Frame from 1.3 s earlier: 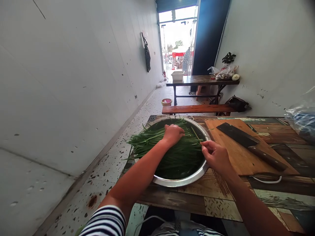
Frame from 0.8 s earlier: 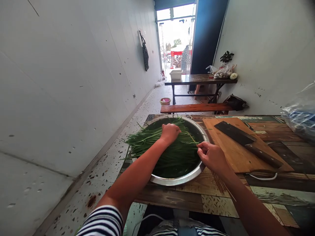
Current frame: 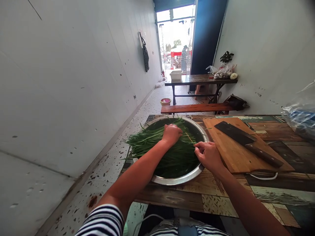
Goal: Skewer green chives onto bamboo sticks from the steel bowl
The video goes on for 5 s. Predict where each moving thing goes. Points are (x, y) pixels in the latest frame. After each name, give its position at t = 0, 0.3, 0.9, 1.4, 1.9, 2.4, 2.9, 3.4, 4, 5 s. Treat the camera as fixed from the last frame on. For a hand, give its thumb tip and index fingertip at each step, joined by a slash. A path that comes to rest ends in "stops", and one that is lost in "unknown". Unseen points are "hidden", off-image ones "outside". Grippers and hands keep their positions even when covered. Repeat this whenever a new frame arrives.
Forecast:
small bunch of green chives: (182, 134) (183, 134) (183, 132) (185, 131) (185, 131) (186, 131) (190, 136) (184, 135) (184, 134) (185, 132)
left hand: (181, 134)/(182, 135) (183, 135)/(183, 135) (182, 130)/(183, 132) (183, 130)/(184, 130) (183, 130)/(184, 131) (184, 130)/(185, 131) (187, 133)/(189, 135) (184, 135)/(184, 135) (183, 136)/(183, 136) (184, 130)/(185, 133)

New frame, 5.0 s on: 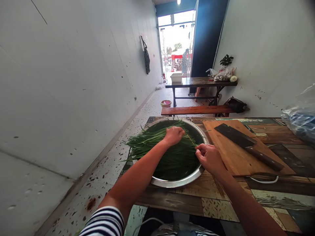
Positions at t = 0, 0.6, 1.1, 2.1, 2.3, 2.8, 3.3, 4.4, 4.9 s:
bamboo skewer with chives: (192, 142) (192, 142) (193, 142) (192, 141) (193, 141) (192, 141) (192, 141) (205, 132) (197, 139)
left hand: (183, 132)/(185, 135) (184, 132)/(186, 136) (184, 132)/(185, 136) (184, 132)/(185, 135) (184, 132)/(185, 135) (185, 132)/(186, 135) (186, 133)/(187, 134) (182, 137)/(181, 140) (177, 143)/(177, 142)
right hand: (197, 149)/(195, 152) (197, 149)/(196, 152) (197, 149)/(196, 152) (197, 149)/(195, 151) (198, 149)/(195, 151) (198, 149)/(195, 152) (198, 149)/(195, 151) (211, 136)/(209, 132) (200, 147)/(198, 145)

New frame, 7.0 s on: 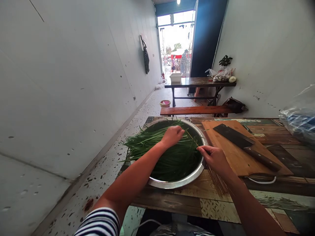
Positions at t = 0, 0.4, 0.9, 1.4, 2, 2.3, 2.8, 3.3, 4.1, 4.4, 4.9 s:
left hand: (183, 131)/(182, 136) (184, 130)/(185, 135) (185, 131)/(185, 134) (186, 132)/(188, 134) (181, 138)/(181, 138) (187, 143)/(188, 141) (185, 141)/(186, 140) (184, 134)/(186, 133) (184, 132)/(186, 131) stops

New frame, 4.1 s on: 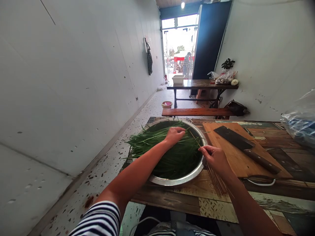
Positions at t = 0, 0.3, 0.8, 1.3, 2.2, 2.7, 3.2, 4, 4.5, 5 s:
left hand: (185, 132)/(186, 131) (187, 132)/(188, 132) (187, 132)/(188, 132) (187, 132)/(189, 132) (187, 132)/(189, 132) (187, 132)/(189, 132) (187, 132)/(189, 131) (185, 138)/(186, 139) (184, 134)/(185, 135) (186, 133)/(188, 133)

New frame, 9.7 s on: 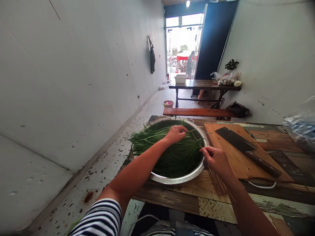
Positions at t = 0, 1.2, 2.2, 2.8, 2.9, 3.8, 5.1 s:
green chive stalk: hidden hidden hidden (185, 138) (185, 137) (187, 131) (196, 140)
left hand: (184, 134)/(188, 133) (183, 134)/(190, 131) (183, 132)/(186, 132) (184, 139)/(183, 138) (184, 138)/(183, 138) (185, 132)/(186, 133) (193, 140)/(195, 141)

